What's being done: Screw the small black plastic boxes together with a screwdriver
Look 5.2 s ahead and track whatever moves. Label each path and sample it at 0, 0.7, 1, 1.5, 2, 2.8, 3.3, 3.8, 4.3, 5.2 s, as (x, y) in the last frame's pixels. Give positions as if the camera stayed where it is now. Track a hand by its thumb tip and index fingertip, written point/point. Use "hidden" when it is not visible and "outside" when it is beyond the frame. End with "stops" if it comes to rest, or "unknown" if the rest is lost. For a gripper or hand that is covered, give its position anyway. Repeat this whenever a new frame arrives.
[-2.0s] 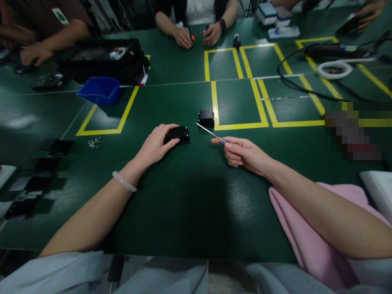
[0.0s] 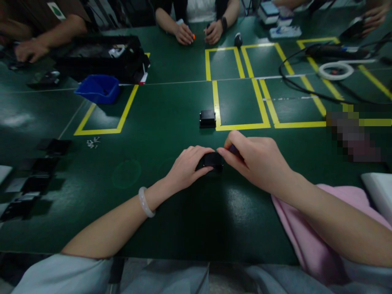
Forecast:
right hand: (219, 151)/(228, 152) (225, 148)/(233, 151) (227, 146)/(226, 143) (226, 143)/(227, 141) (228, 144)/(228, 143) (226, 143)/(227, 142) (227, 143)/(228, 141) (225, 144)/(230, 143) (228, 142)/(228, 139) (229, 144)/(225, 140)

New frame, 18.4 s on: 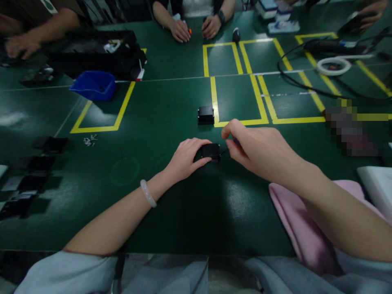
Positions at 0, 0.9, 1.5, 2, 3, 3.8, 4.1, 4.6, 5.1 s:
right hand: (229, 141)/(224, 138) (229, 141)/(224, 135) (221, 145)/(228, 148) (222, 142)/(229, 144) (222, 144)/(226, 142) (227, 144)/(225, 141) stops

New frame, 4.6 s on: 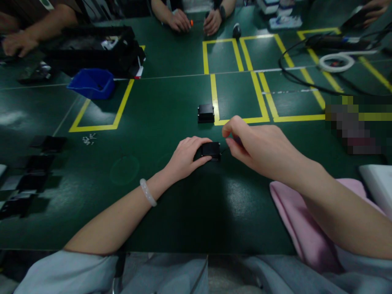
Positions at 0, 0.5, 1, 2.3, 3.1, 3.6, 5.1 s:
right hand: (229, 140)/(225, 136) (230, 141)/(226, 137) (228, 142)/(226, 139) (223, 141)/(226, 139) stops

